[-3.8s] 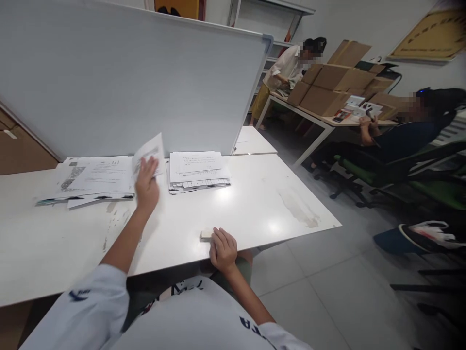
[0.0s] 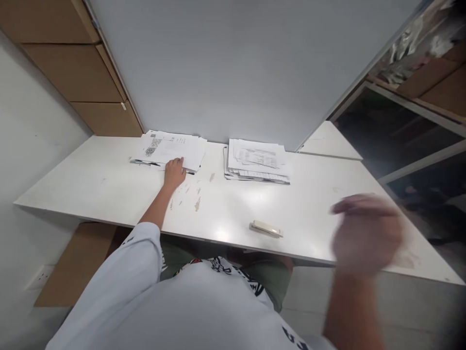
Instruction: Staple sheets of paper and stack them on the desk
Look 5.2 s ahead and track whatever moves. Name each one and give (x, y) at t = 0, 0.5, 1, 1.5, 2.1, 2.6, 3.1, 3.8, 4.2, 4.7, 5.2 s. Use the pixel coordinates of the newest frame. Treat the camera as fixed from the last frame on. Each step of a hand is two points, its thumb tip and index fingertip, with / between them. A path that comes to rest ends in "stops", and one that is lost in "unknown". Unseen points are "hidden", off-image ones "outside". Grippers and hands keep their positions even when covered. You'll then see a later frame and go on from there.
paper with QR codes: (171, 150) (170, 151) (169, 150) (171, 149) (170, 146) (189, 165) (213, 206) (198, 204) (196, 194) (197, 196) (207, 202)
left hand: (183, 170)/(183, 159) (178, 171)/(174, 157) (174, 164)/(173, 156) (192, 161)/(182, 151) (186, 158)/(182, 155) (193, 184)/(199, 171) (226, 246)/(233, 224) (206, 215)/(210, 202) (205, 195)/(205, 185) (217, 216)/(220, 196) (215, 219)/(232, 213)
right hand: (372, 217)/(338, 207) (226, 232)/(221, 228) (225, 230)/(220, 227) (224, 230)/(220, 227) (224, 230)/(220, 227) (225, 231)/(222, 222) (250, 217)/(243, 210) (232, 220)/(239, 203) (227, 225)/(224, 211) (227, 226)/(222, 211) (279, 234)/(281, 217)

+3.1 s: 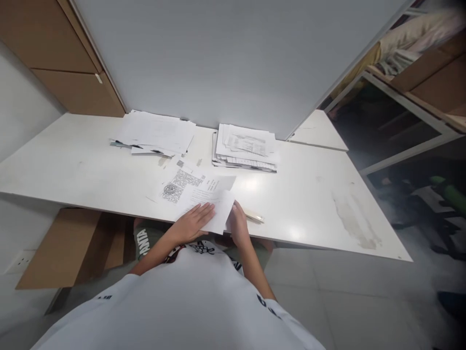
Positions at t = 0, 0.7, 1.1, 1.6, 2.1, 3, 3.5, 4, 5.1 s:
cream stapler: (251, 216) (251, 216) (251, 216) (251, 216) (251, 216) (241, 212) (242, 208) (242, 210) (242, 212)
paper with QR codes: (197, 194) (184, 192) (182, 181) (183, 182) (194, 189) (205, 193) (198, 190) (256, 133) (250, 142)
left hand: (209, 233)/(216, 212) (191, 203)/(196, 190) (191, 183)/(191, 173) (201, 204)/(205, 184) (199, 207)/(217, 201) (223, 221)/(232, 211) (208, 213)/(221, 207) (270, 155)/(282, 142) (182, 142)/(171, 127)
right hand: (233, 205)/(227, 198) (215, 208)/(224, 191) (211, 213)/(209, 199) (210, 213)/(206, 199) (260, 221)/(263, 205) (244, 221)/(238, 208) (244, 220)/(237, 207) (241, 219)/(240, 205) (241, 224)/(244, 211)

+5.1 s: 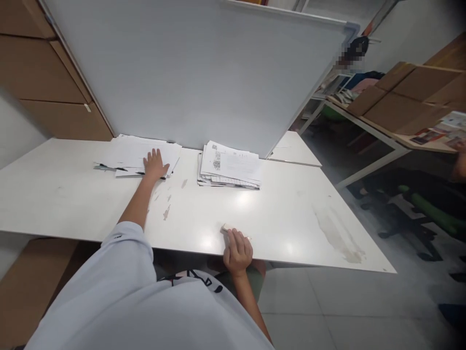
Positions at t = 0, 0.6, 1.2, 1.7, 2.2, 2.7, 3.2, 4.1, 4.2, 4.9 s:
small paper with printed table: (158, 154) (151, 154) (157, 155) (158, 213) (194, 229) (197, 228) (198, 227) (192, 220) (192, 219) (209, 219)
left hand: (170, 163)/(159, 150) (152, 164)/(146, 158) (158, 164)/(151, 162) (166, 235)/(171, 222) (178, 247)/(179, 222) (173, 250)/(180, 239) (168, 252)/(181, 250) (202, 251)/(217, 240) (204, 248)/(219, 237) (218, 251)/(233, 244)
right hand: (229, 246)/(230, 231) (230, 245)/(229, 229) (231, 244)/(228, 229) (231, 247)/(230, 234) (242, 255)/(236, 249) (221, 257)/(216, 270) (221, 249)/(217, 266) (221, 245)/(215, 250) (238, 242)/(232, 238) (241, 240)/(234, 227)

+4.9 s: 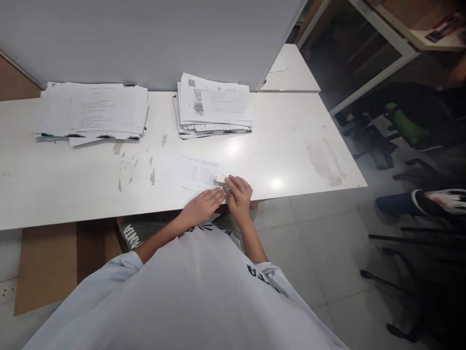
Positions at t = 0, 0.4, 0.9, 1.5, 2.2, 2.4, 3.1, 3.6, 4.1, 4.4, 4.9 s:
small paper with printed table: (197, 178) (195, 178) (198, 179) (188, 178) (150, 160) (167, 15) (222, 98) (218, 107) stops
small paper with lines of text: (100, 109) (100, 109) (100, 109) (100, 109) (100, 109) (100, 109) (100, 109) (90, 117) (90, 115) (90, 115) (79, 116)
left hand: (211, 204)/(225, 195) (214, 206)/(225, 198) (216, 206)/(216, 207) (173, 168)/(173, 173) (148, 169)/(150, 162) (179, 111)/(182, 66) (249, 125)/(246, 104) (131, 128)/(112, 118) (141, 130)/(136, 119) (122, 126)/(103, 118) (98, 128)/(97, 122)
right hand: (232, 190)/(224, 179) (232, 188)/(223, 181) (229, 189)/(222, 181) (226, 187)/(223, 174) (223, 186)/(219, 176) (222, 185)/(219, 174) (222, 191)/(218, 175) stops

